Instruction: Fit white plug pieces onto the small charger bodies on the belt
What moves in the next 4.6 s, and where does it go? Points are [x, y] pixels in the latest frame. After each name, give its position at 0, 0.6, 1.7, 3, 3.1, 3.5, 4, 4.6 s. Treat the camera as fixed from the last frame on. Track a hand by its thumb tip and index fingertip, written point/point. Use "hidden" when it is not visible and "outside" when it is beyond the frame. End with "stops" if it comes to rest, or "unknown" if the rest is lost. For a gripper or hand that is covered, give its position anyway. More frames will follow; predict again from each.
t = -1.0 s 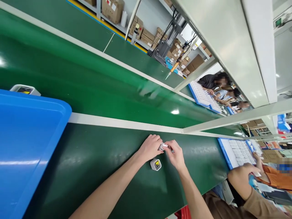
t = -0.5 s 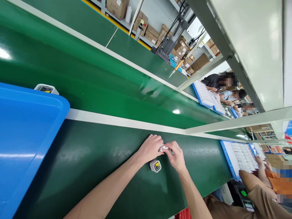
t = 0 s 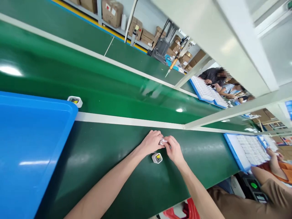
white two-pin plug piece: [164, 141] [175, 152] [164, 194] [176, 168] [174, 168] [174, 166] [172, 166] [172, 166]
white charger body with yellow insides: [161, 143] [174, 162] [158, 199] [143, 173] stops
white charger body with yellow insides: [75, 102] [75, 102] [75, 102] [75, 102] [75, 102] [159, 119] [152, 136] [153, 143]
left hand: [165, 145]/[163, 142] [184, 170]/[174, 145] [162, 204]/[164, 181] [146, 181]/[145, 155] [145, 146]/[143, 131] [158, 120]/[158, 116] [153, 138]/[145, 138] [150, 147]/[145, 140]
right hand: [164, 141]/[162, 141] [182, 157]/[177, 153] [164, 199]/[164, 195] [177, 169]/[175, 169] [175, 168]/[174, 169] [176, 167]/[173, 167] [174, 167]/[172, 168] [173, 167]/[172, 168]

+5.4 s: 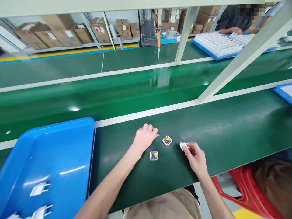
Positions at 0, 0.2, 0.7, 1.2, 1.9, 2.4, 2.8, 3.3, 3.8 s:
white two-pin plug piece: [183, 146] [183, 145] [183, 146] [184, 145] [158, 129] stops
left hand: [157, 134]/[151, 133] [159, 131]/[154, 131] [157, 126]/[152, 129] [163, 131]/[161, 127] [161, 132]/[160, 129] stops
right hand: [183, 147]/[185, 147] [183, 147]/[184, 147] [183, 147]/[184, 148] [184, 146]/[185, 146] [159, 129]/[158, 130] [158, 129]/[159, 130] [160, 129]/[158, 130] stops

